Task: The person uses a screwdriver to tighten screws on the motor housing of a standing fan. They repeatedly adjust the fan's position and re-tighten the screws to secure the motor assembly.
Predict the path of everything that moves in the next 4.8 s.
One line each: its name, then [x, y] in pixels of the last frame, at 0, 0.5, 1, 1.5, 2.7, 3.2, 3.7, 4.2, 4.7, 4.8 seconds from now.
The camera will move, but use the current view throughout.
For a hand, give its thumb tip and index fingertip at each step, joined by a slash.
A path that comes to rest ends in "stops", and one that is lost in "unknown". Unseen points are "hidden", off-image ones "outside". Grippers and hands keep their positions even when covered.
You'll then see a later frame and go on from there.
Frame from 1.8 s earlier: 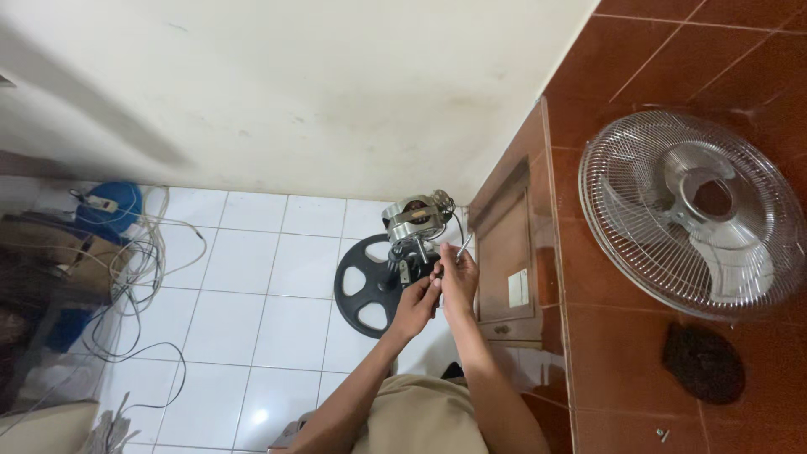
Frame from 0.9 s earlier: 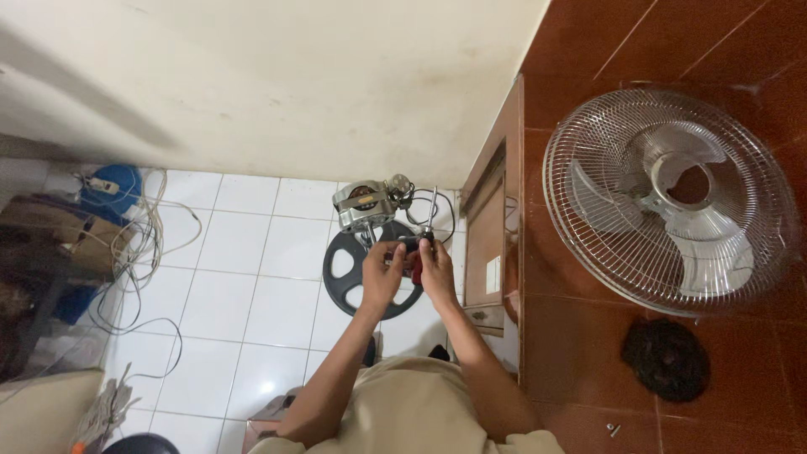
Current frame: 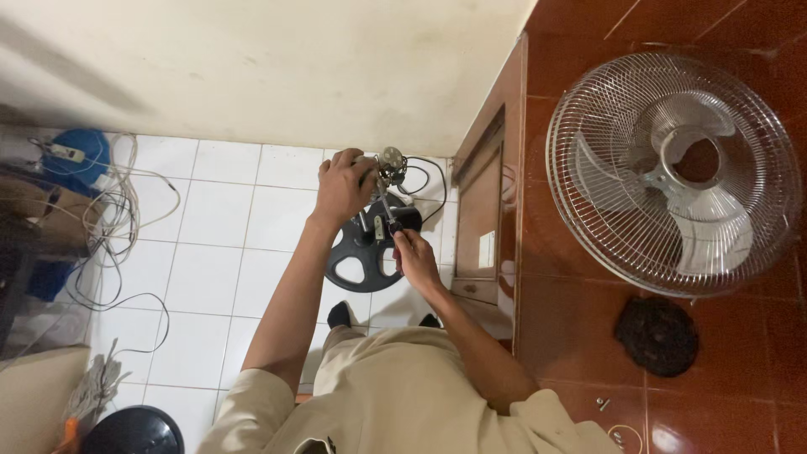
right hand: [397, 234]/[392, 245] [395, 232]/[390, 237] [399, 224]/[376, 238] [399, 223]/[385, 239] stops

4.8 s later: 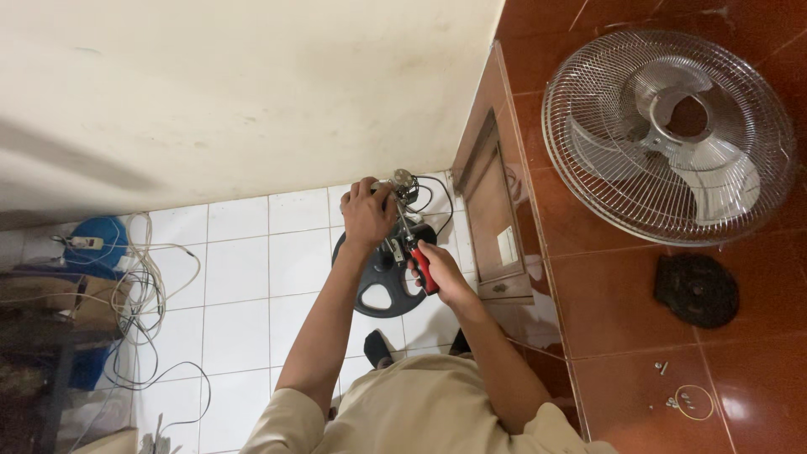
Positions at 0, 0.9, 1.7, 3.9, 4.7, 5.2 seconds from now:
red and black screwdriver: [415, 248] [411, 248] [415, 252] [416, 268] stops
standing fan with exposed motor and black base: [382, 230] [383, 230] [386, 229] [402, 228] [389, 227] [386, 228]
left hand: [392, 197]/[391, 186] [391, 197]/[392, 187] [396, 203]/[395, 188] [396, 219]/[394, 219] [392, 212]/[392, 197] [391, 211]/[390, 196]
right hand: [421, 242]/[413, 253] [408, 244]/[411, 251] [412, 248]/[416, 254] [426, 264]/[410, 268] [416, 260]/[399, 277] [420, 259]/[406, 281]

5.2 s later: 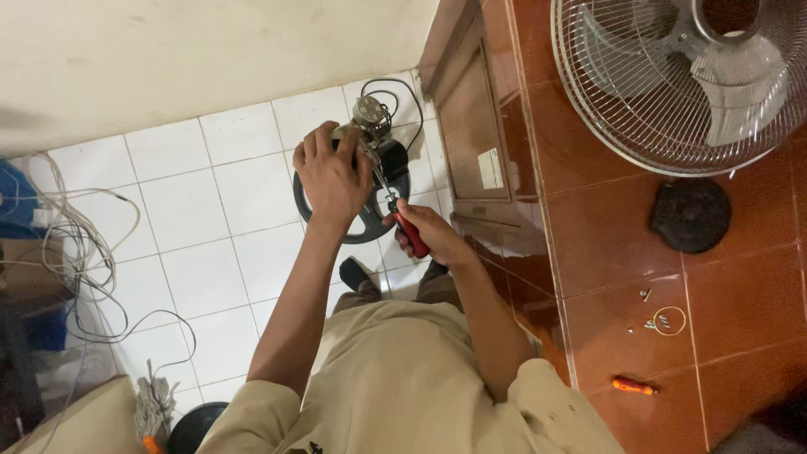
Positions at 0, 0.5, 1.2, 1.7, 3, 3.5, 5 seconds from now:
red and black screwdriver: [395, 208] [393, 202] [399, 215] [397, 221] [388, 209] [396, 206] [404, 236]
standing fan with exposed motor and black base: [356, 170] [355, 175] [346, 186] [344, 192] [341, 181] [347, 181] [362, 229]
left hand: [359, 147]/[355, 127] [360, 148]/[354, 128] [356, 147]/[355, 142] [356, 146]/[352, 143] [352, 143]/[351, 138] [357, 146]/[355, 146] [359, 184]/[354, 182]
right hand: [401, 199]/[388, 225] [382, 215]/[401, 224] [406, 200]/[392, 224] [394, 202]/[392, 224] [396, 199]/[379, 216] [382, 205]/[392, 212] [400, 237]/[405, 237]

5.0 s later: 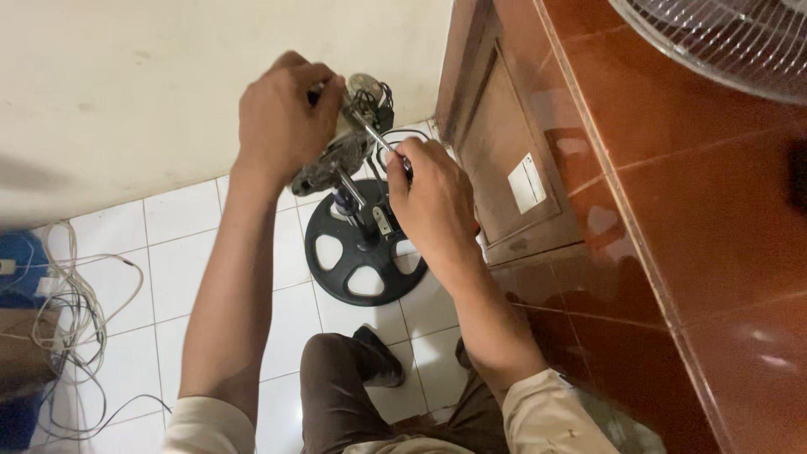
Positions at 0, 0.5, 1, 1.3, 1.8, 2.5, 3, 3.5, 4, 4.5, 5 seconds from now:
red and black screwdriver: [398, 159] [386, 179] [388, 172] [391, 176] [394, 185] [399, 163] [394, 164] [400, 159] [394, 158] [398, 143] [398, 145]
standing fan with exposed motor and black base: [343, 170] [341, 207] [344, 209] [341, 212] [342, 212] [350, 196] [354, 184] [349, 190] [347, 199] [348, 196] [347, 193]
left hand: [333, 86]/[329, 93] [336, 123]/[330, 119] [341, 110]/[338, 108] [361, 138]/[347, 125] [373, 159]/[353, 127] [374, 136]/[359, 108] [356, 102]/[365, 98] [352, 109]/[358, 103] stops
right hand: [392, 158]/[401, 162] [385, 186]/[392, 186] [384, 174]/[388, 171] [382, 174]/[386, 171] [392, 185]/[395, 188] [390, 164]/[395, 163] [382, 165]/[385, 161] [373, 145]/[380, 139] [364, 143]/[371, 139] [363, 130]/[369, 134] [367, 131]/[368, 138]

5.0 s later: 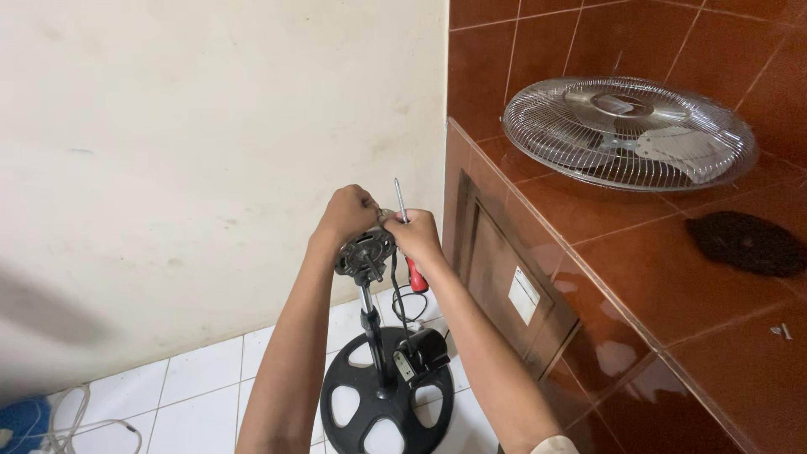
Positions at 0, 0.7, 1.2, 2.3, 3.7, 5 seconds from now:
standing fan with exposed motor and black base: [364, 275] [366, 272] [368, 272] [366, 278] [367, 275] [360, 243]

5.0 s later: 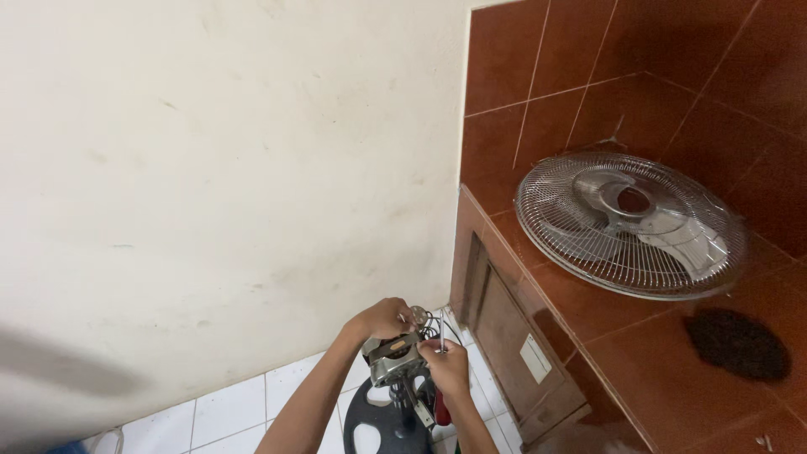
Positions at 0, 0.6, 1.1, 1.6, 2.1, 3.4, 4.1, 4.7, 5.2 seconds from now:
red and black screwdriver: [443, 366] [440, 381] [438, 376] [438, 377] [439, 376] [438, 377] [438, 382] [441, 378] [448, 385]
left hand: [409, 329]/[411, 328] [424, 335]/[419, 333] [425, 331]/[421, 328] [417, 330]/[421, 330] [428, 327]/[420, 323] [428, 331]/[424, 330] [424, 334]/[424, 334] [431, 333]/[422, 331] [428, 306]/[425, 307]
right hand: [420, 347]/[421, 349] [425, 352]/[423, 357] [429, 347]/[430, 354] [424, 347]/[424, 351] [427, 345]/[425, 356] [423, 350]/[425, 358] [423, 354]/[425, 364] [426, 353]/[427, 361] [436, 358]/[433, 368]

